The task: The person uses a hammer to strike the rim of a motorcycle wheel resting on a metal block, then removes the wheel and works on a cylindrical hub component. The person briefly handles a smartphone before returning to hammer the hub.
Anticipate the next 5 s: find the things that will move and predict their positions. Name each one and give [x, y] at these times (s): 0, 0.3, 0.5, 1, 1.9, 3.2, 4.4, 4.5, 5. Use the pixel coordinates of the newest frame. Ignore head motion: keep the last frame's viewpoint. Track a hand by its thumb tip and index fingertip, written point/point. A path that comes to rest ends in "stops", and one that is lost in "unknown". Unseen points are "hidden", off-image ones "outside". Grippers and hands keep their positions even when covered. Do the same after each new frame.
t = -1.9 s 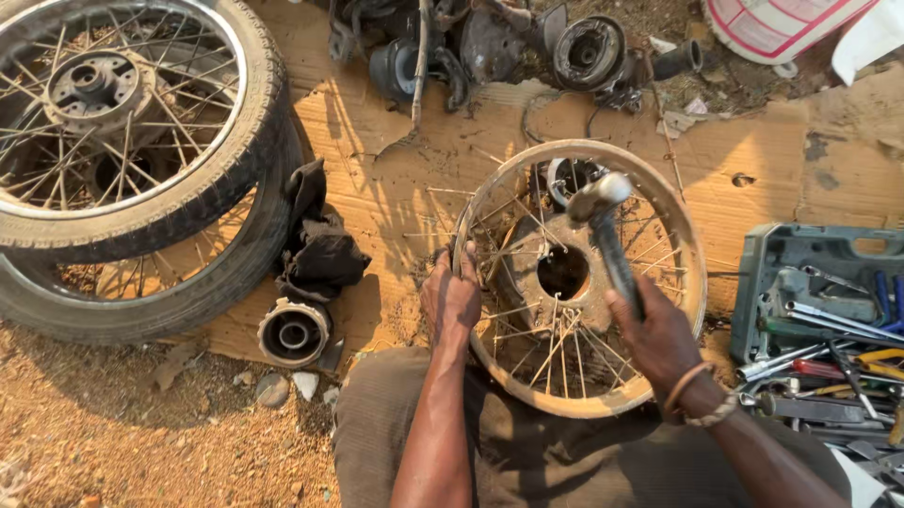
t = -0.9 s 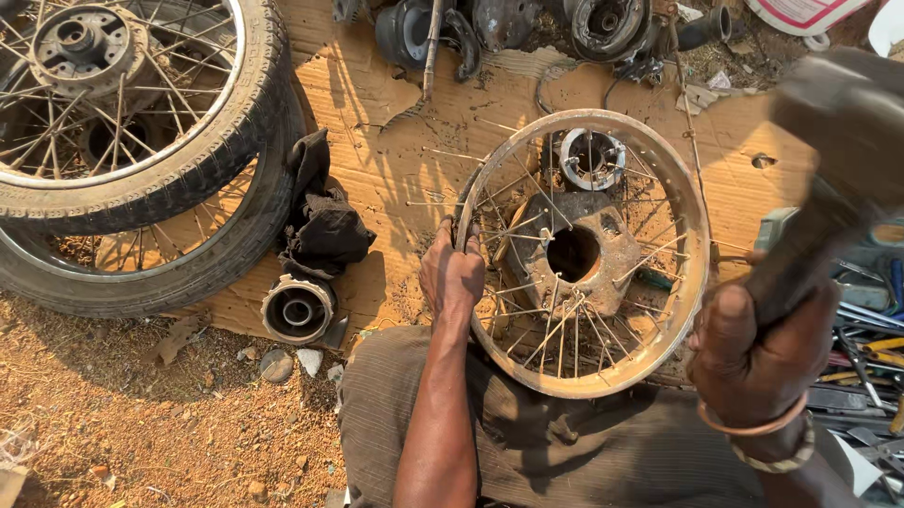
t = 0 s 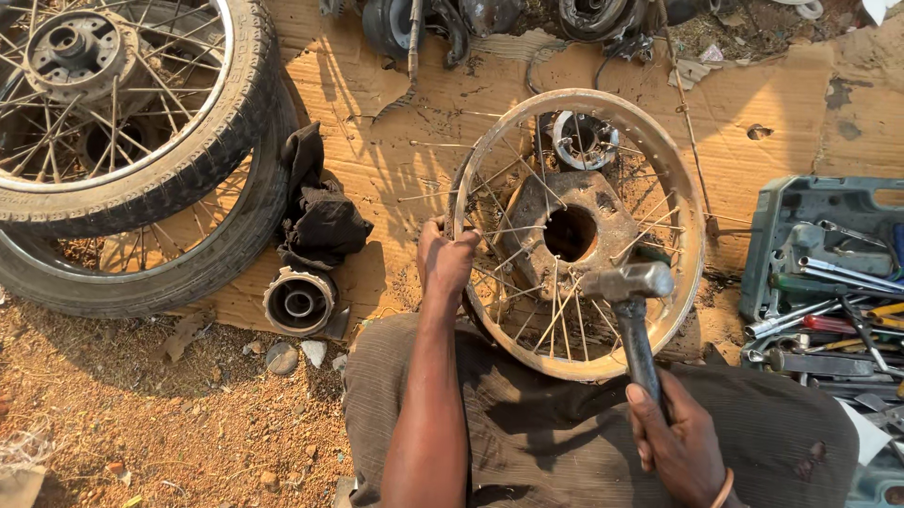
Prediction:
steel hammer: [634, 332] [648, 350] [649, 340] [633, 275] [581, 259] [761, 239] [612, 278] [578, 282] [659, 307]
left hand: [476, 235]/[454, 232] [486, 233]/[463, 231] [470, 239]/[440, 232] [461, 203]/[439, 214] [460, 208]/[432, 211] [455, 214]/[430, 223] [460, 211]/[432, 217] [460, 211]/[437, 215] [476, 216]/[440, 229]
right hand: [635, 390]/[628, 383] [645, 403]/[637, 407] [643, 393]/[636, 387] [617, 341]/[616, 329] [581, 315]/[581, 318] [670, 335]/[667, 328] [592, 330]/[601, 337] [571, 333]/[583, 348] [627, 377]/[624, 386]

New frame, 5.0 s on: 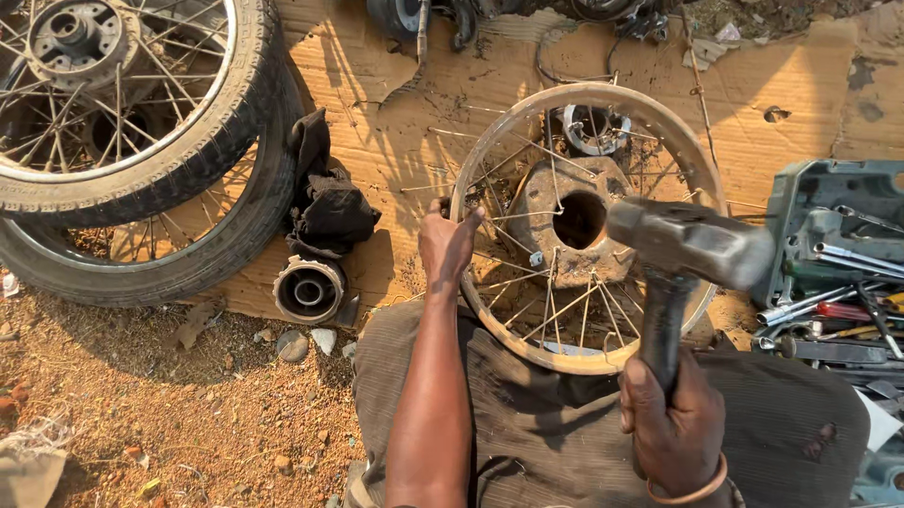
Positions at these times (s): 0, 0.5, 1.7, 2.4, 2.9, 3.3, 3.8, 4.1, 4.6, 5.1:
steel hammer: [668, 294] [666, 311] [606, 222] [674, 198] [605, 247] [720, 305] [695, 336] [714, 309] stops
rusty spoked wheel rim: [588, 229] [587, 228] [583, 225] [585, 225] [586, 227] [579, 227] [558, 227] [560, 227] [593, 224] [691, 185]
left hand: [482, 203]/[446, 216] [478, 232]/[424, 196] [462, 205]/[457, 231] [465, 208]/[459, 242] [461, 205]/[453, 234] [459, 206]/[441, 215] [438, 202]/[426, 213] [442, 213]/[429, 208] [455, 240]/[443, 226] [532, 227]/[486, 181]
right hand: [635, 363]/[632, 372] [645, 379]/[635, 391] [602, 275]/[604, 290] [639, 302]/[642, 307] [603, 315]/[617, 330] [703, 342]/[689, 348] [666, 317]/[689, 309] [652, 295]/[642, 293] [684, 299]/[683, 281] [718, 293]/[724, 272]

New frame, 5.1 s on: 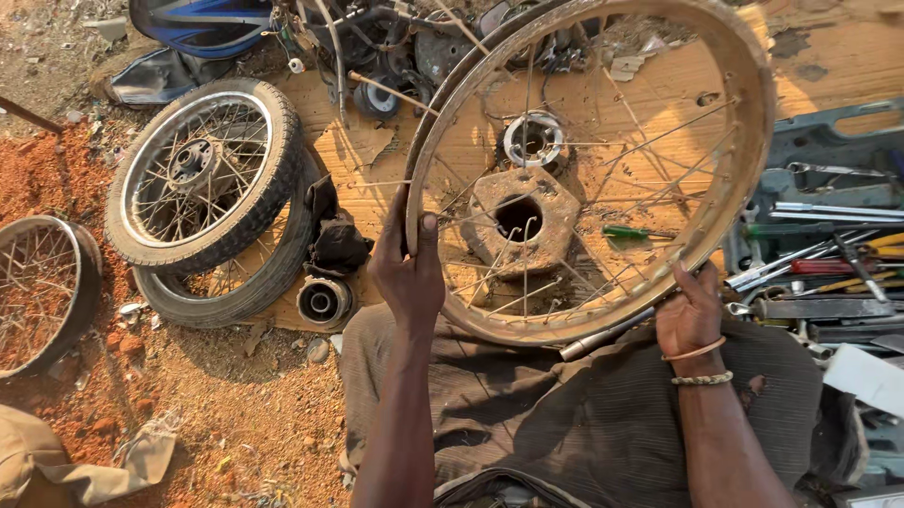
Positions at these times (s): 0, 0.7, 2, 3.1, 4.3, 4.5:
rusty spoked wheel rim: [586, 169] [381, 185] hidden hidden hidden hidden
left hand: [430, 217]/[396, 192] [182, 259]/[158, 251] [494, 499]/[485, 487] [463, 270]/[458, 272] [486, 247]/[504, 276] [487, 241]/[492, 273]
right hand: [681, 267]/[690, 248] [574, 214]/[533, 189] [591, 330]/[605, 326] [646, 301]/[685, 313] [579, 262]/[580, 249] [563, 214]/[562, 207]

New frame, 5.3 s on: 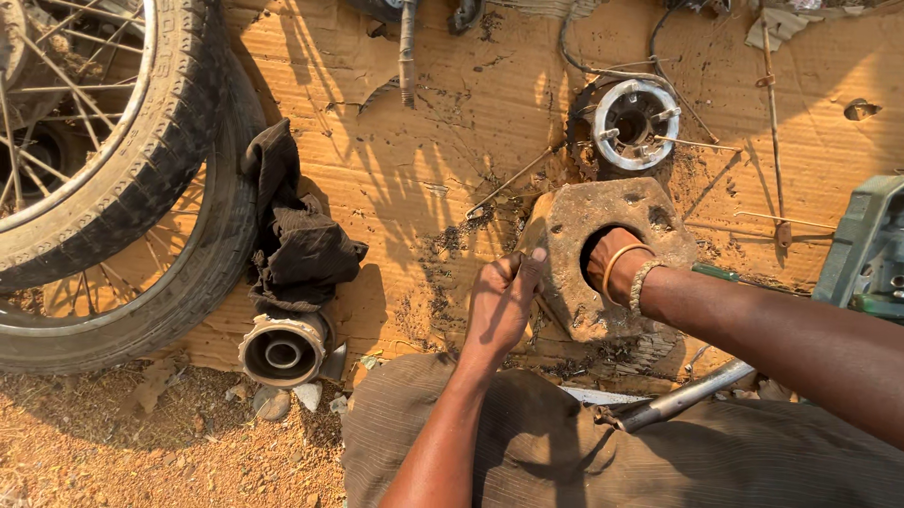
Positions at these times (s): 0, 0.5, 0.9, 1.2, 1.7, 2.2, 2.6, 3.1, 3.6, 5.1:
handful of broken metal fragments: hidden hidden hidden hidden hidden [489, 252] [478, 254] [497, 259] [500, 268] [532, 270]
left hand: [541, 255]/[535, 295] [529, 253]/[528, 289] [442, 226]/[453, 236] [469, 216]/[473, 216] [477, 197]/[492, 215] [500, 205]/[502, 243] [489, 213]/[488, 243] [517, 214]/[516, 249] [518, 231]/[522, 266] [524, 218]/[554, 266]
right hand: [617, 279]/[625, 275] [616, 274]/[623, 274] [614, 272]/[616, 270] [613, 271]/[621, 270] [610, 260]/[619, 261] [612, 241]/[610, 233] [578, 304]/[588, 306] [593, 284]/[607, 286] [591, 282]/[587, 273] [601, 264]/[582, 251]

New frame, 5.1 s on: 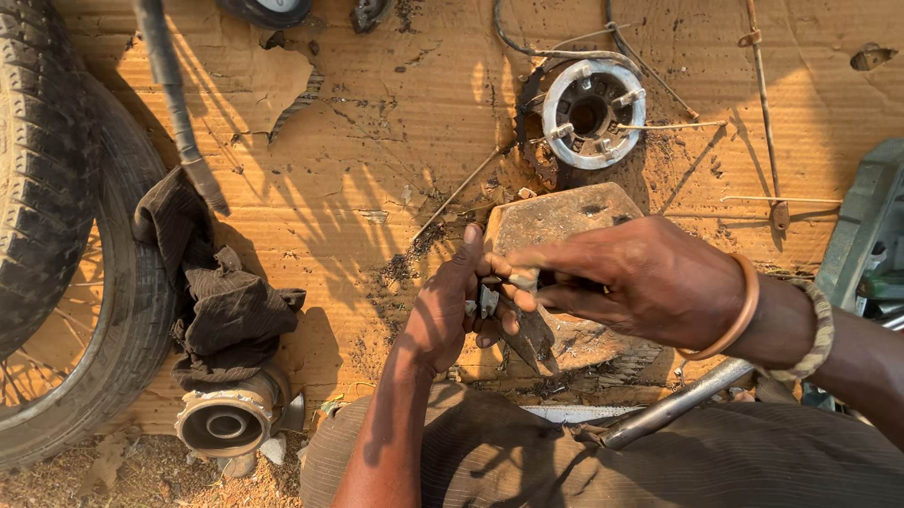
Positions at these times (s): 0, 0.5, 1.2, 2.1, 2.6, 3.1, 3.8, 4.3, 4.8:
small cylindrical metal hub: [230, 418] [230, 418] [230, 418] [230, 418] [230, 418] [230, 418] [230, 418] [241, 398] outside
handful of broken metal fragments: [486, 298] [452, 289] [475, 297] [595, 350] [599, 399] [718, 29] hidden hidden hidden
left hand: [471, 240]/[512, 290] [453, 240]/[467, 279] [486, 241]/[498, 286] [565, 360]/[614, 329] [453, 332]/[489, 296] [443, 246]/[455, 223] [351, 273]/[328, 252] [298, 329]/[205, 287] [190, 415]/[162, 356]
right hand: [563, 286]/[541, 270] [555, 300]/[573, 303] [569, 285]/[590, 291] [609, 293]/[549, 285] [609, 359]/[580, 363] [796, 77]/outside [686, 362]/[657, 347] [664, 374]/[643, 356] [642, 371]/[621, 356]

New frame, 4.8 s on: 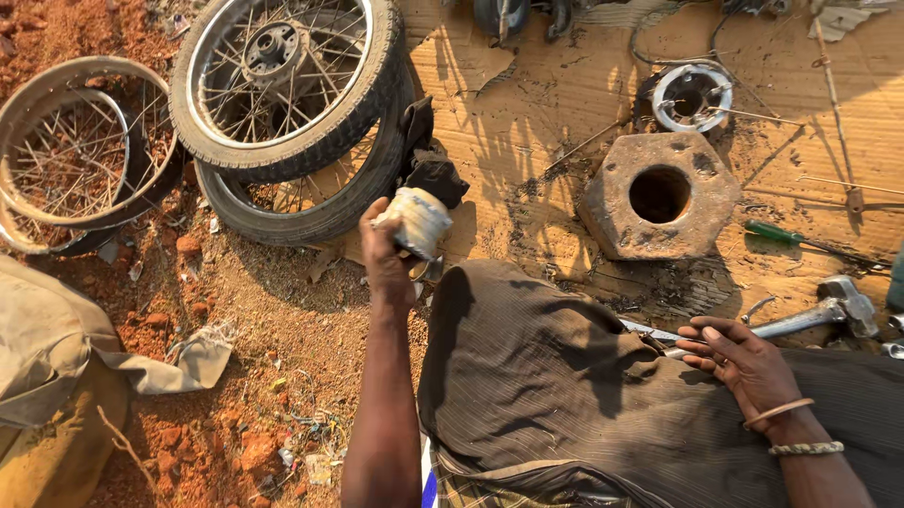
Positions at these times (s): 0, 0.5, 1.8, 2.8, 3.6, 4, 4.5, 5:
small cylindrical metal hub: [415, 222] [661, 219] [650, 223] [626, 225] [661, 233] [671, 246] [682, 244] [693, 241]
bunch of loose wire spokes: hidden hidden hidden [765, 85] [658, 70] [583, 184] [457, 242] [427, 266]
left hand: [401, 221]/[385, 202] [651, 257]/[620, 203] [627, 235]/[623, 226] [646, 251]/[639, 237] [694, 239]/[684, 239] [714, 242]/[697, 249] [774, 237]/[765, 236] [772, 230]/[765, 220]
right hand: [712, 331]/[696, 324] [690, 340]/[677, 329] [821, 220]/[824, 200] [792, 122]/[786, 116] [692, 53]/[690, 60] [607, 165]/[600, 160] [488, 237]/[487, 232] [653, 223]/[655, 208]

